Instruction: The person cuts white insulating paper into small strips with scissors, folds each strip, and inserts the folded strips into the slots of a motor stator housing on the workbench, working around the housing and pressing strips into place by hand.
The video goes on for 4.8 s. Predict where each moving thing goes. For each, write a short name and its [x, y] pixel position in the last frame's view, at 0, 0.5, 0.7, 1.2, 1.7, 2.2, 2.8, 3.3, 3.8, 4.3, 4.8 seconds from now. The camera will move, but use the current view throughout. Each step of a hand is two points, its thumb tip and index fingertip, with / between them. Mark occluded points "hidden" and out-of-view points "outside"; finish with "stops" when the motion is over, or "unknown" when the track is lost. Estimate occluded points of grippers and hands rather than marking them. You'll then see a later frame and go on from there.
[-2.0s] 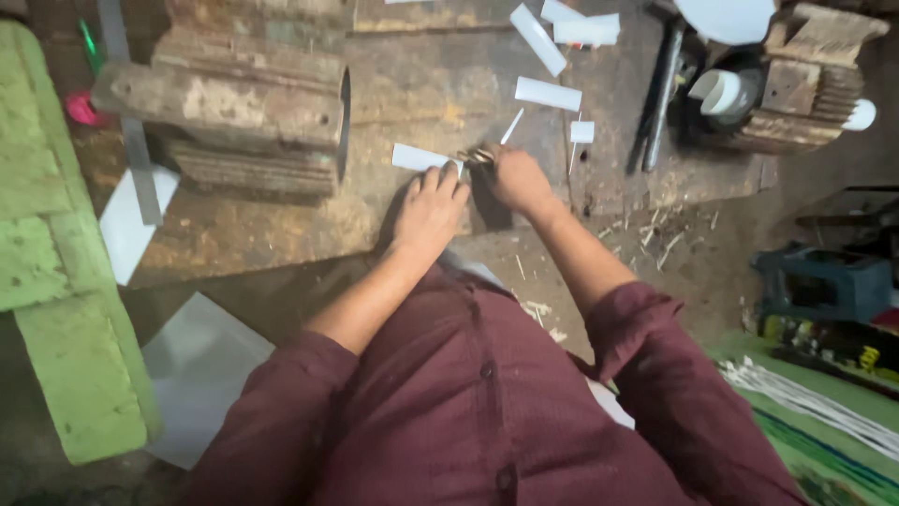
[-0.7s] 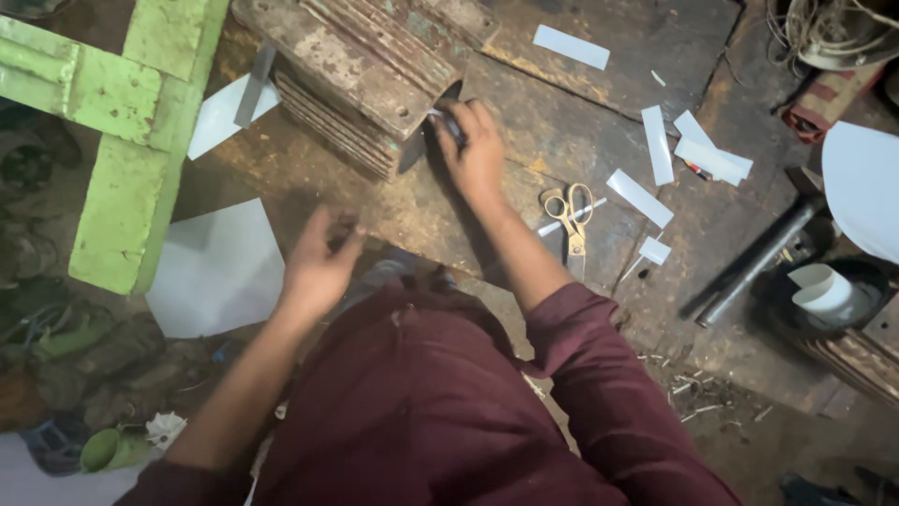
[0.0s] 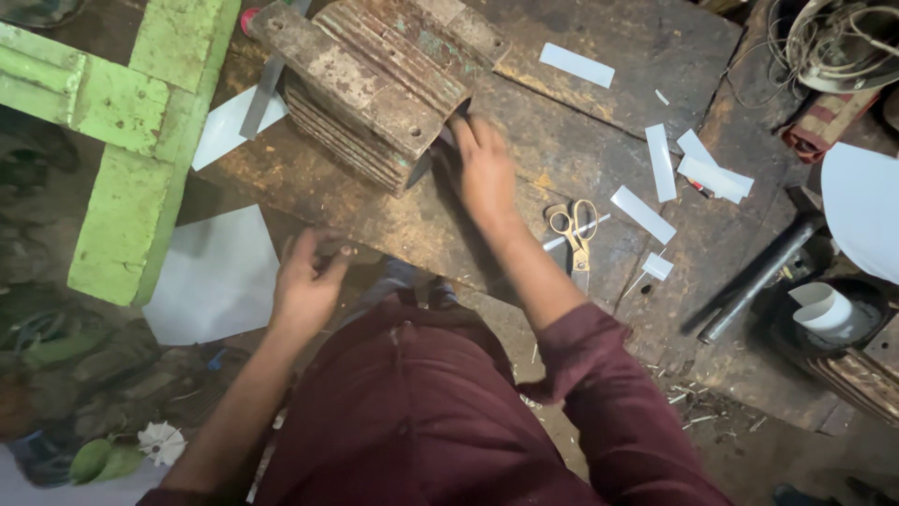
large rusty finned motor stator housing: [374, 87] [374, 87] [374, 87] [394, 102] [375, 82] [390, 94] [406, 106] [373, 77] stops
white insulating paper strip: [660, 162] [660, 162] [660, 162] [660, 162] [660, 162] [660, 162] [660, 162] [660, 162] [555, 234] [510, 288] [496, 298]
left hand: [346, 254]/[333, 232] [332, 247]/[319, 231] [335, 247]/[322, 231] [295, 152]/[288, 139] [348, 68]/[347, 50] [391, 97]/[391, 73] [363, 90]/[360, 82] [260, 170]/[269, 176] [446, 275]/[451, 252] [497, 282]/[507, 266] [491, 283]/[497, 271]
right hand: [445, 152]/[458, 124] [449, 161]/[456, 137] [451, 148]/[449, 121] [471, 170]/[483, 150] [491, 211]/[497, 191] [490, 223]/[496, 202] [500, 209]/[512, 189] [664, 195]/[695, 190] [609, 233]/[624, 217] [516, 325]/[529, 295] [515, 297]/[528, 287]

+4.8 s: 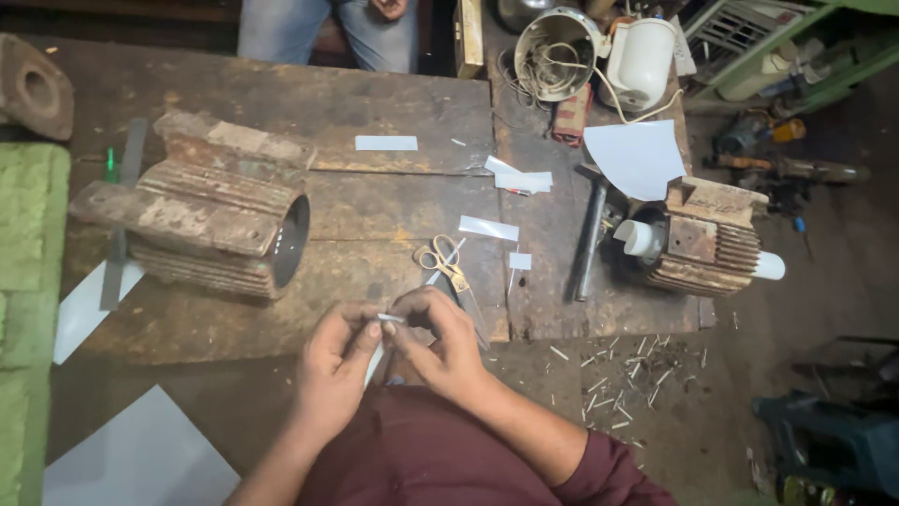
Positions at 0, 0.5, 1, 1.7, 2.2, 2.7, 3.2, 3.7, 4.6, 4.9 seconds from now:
brass-handled scissors: [455, 277] [455, 277] [455, 277] [455, 277] [455, 277] [455, 277] [455, 277] [455, 277] [462, 270] [449, 303]
white insulating paper strip: [382, 337] [384, 345] [381, 353] [374, 340] [378, 329] [368, 346] [369, 343] [376, 353] [380, 287] [384, 290]
left hand: [375, 328]/[378, 317] [379, 343]/[375, 331] [369, 339]/[364, 332] [367, 338]/[359, 325] [362, 332]/[372, 305] [362, 352]/[371, 329] [359, 336]/[367, 327] [378, 338]/[381, 328] [409, 309]/[412, 299] [405, 329]/[409, 304]
right hand: [394, 328]/[400, 315] [403, 343]/[401, 334] [569, 228]/[655, 188] [381, 348]/[384, 339] [397, 335]/[394, 327] [393, 348]/[394, 335] [382, 360]/[381, 339] [396, 343]/[397, 337] [456, 278]/[462, 259] [439, 298]/[435, 282]

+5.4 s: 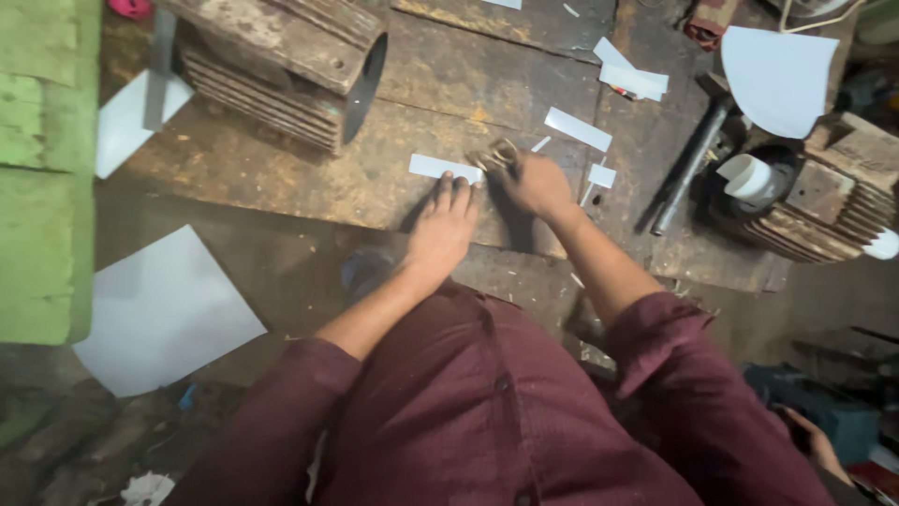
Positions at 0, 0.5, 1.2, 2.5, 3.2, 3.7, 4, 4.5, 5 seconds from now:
large rusty finned motor stator housing: [278, 63] [278, 63] [278, 63] [278, 63] [278, 63] [290, 80] [278, 97] [296, 80] [298, 75]
brass-handled scissors: [508, 166] [519, 150] [549, 193] [512, 188] [540, 174] stops
white insulating paper strip: [445, 169] [436, 161] [488, 207] [444, 172] [407, 184] [409, 162] [408, 173] [310, 132] [320, 126]
left hand: [464, 218]/[473, 184] [474, 201]/[486, 178] [484, 179]/[484, 175] [461, 216]/[470, 194] [396, 173]/[396, 166] [264, 49]/[246, 54] [222, 66]/[233, 61] [276, 48]/[260, 57] [289, 49]/[267, 46]
right hand: [494, 172]/[502, 161] [503, 152]/[511, 139] [507, 190]/[508, 181] [501, 183]/[495, 167] [407, 205]/[407, 164] [404, 178]/[413, 146] [398, 181]/[405, 159] [318, 139]/[315, 129] [333, 143]/[331, 127]

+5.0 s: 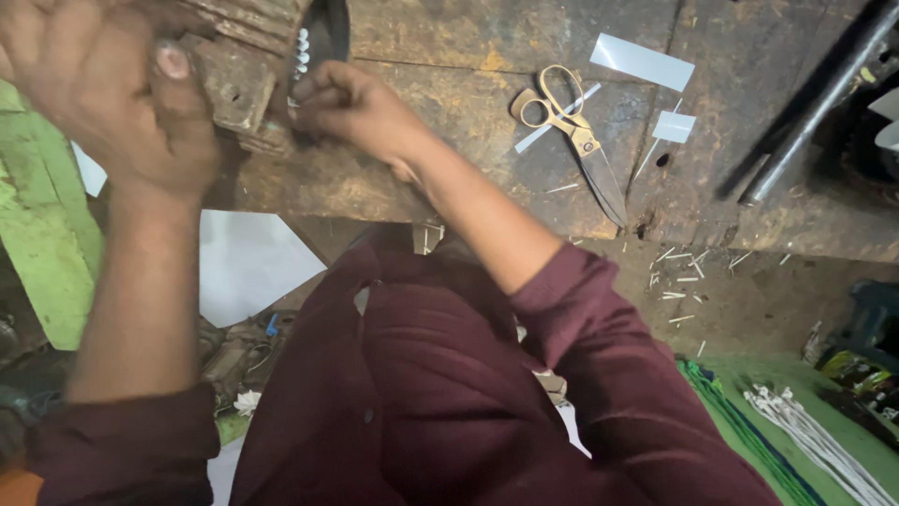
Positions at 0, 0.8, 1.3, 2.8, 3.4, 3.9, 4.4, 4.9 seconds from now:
large rusty finned motor stator housing: [225, 67] [183, 42] [185, 53] outside outside [245, 28] [206, 35] [206, 35]
white insulating paper strip: [642, 62] [642, 62] [642, 62] [642, 62] [642, 62] [642, 62] [641, 42] [634, 35]
left hand: [174, 61]/[169, 36] [71, 71]/[104, 51] [69, 74]/[89, 43] [117, 54]/[87, 23] outside [130, 44]/outside [249, 211]/[232, 197] [421, 262]/[408, 242]
right hand: [312, 122]/[308, 100] [314, 123]/[310, 109] [311, 111]/[333, 94] [304, 153]/[319, 121] [319, 41]/[348, 5] [498, 123]/[490, 101] [651, 54]/[677, 28] [648, 46]/[670, 19]

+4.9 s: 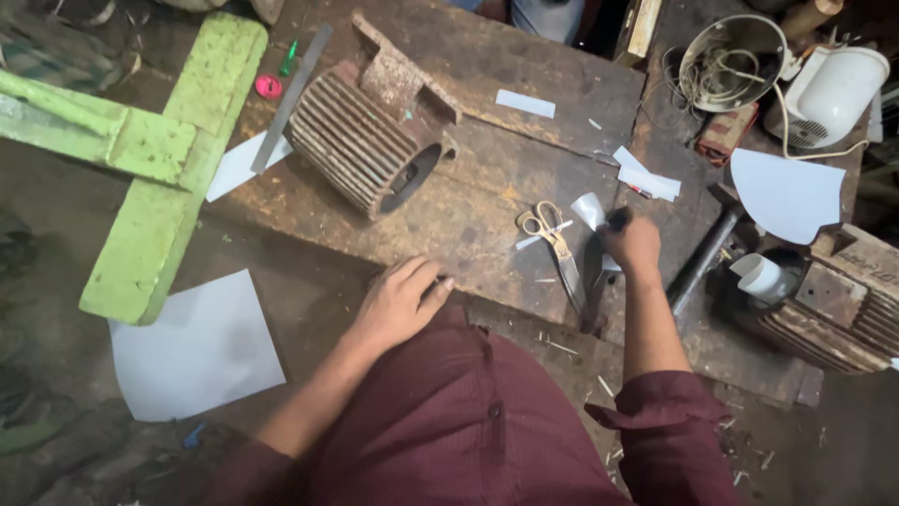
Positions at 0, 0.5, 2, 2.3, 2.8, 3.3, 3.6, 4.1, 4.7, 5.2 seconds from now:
brass-handled scissors: [558, 245] [558, 245] [558, 245] [558, 245] [558, 245] [558, 245] [558, 245] [558, 245] [558, 245] [537, 271]
white insulating paper strip: [591, 212] [507, 274] [446, 292] [467, 279] [460, 275] [450, 271] [441, 286] [480, 279] [513, 250] [477, 242]
left hand: [448, 285]/[441, 273] [491, 276]/[495, 261] [461, 275]/[463, 269] [459, 284]/[471, 269] [449, 284]/[462, 265] [448, 275]/[460, 266] [464, 273]/[473, 264] [472, 273]/[477, 265] [504, 249]/[508, 239] [484, 288]/[493, 275]
right hand: [599, 225]/[612, 213] [519, 286]/[527, 271] [469, 288]/[476, 280] [477, 289]/[484, 288] [477, 288]/[489, 280] [455, 295]/[465, 282] [474, 278]/[480, 275] [480, 291]/[488, 287] [519, 267]/[529, 268] [527, 271]/[536, 263]

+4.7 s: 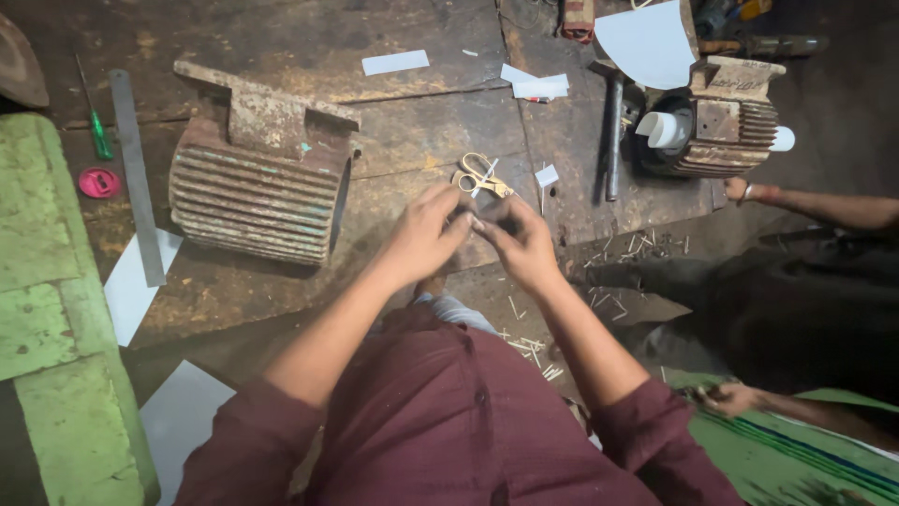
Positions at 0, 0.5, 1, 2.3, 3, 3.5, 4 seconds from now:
brass-handled scissors: [496, 186] [484, 215] [481, 228] [492, 218] [466, 224] [482, 187] [483, 192]
white insulating paper strip: [472, 218] [419, 219] [422, 216] [399, 189] [419, 206] [394, 221] [385, 246]
left hand: [462, 221]/[460, 209] [446, 255]/[447, 239] [444, 260]/[446, 227] [440, 213]/[441, 204] [432, 259]/[441, 229] [441, 227]/[449, 211] [371, 245]/[366, 236]
right hand: [478, 227]/[486, 222] [474, 219]/[477, 208] [468, 228]/[467, 215] [474, 210]/[488, 195] [458, 227]/[458, 216] [476, 193]/[491, 173] [399, 263]/[386, 233]

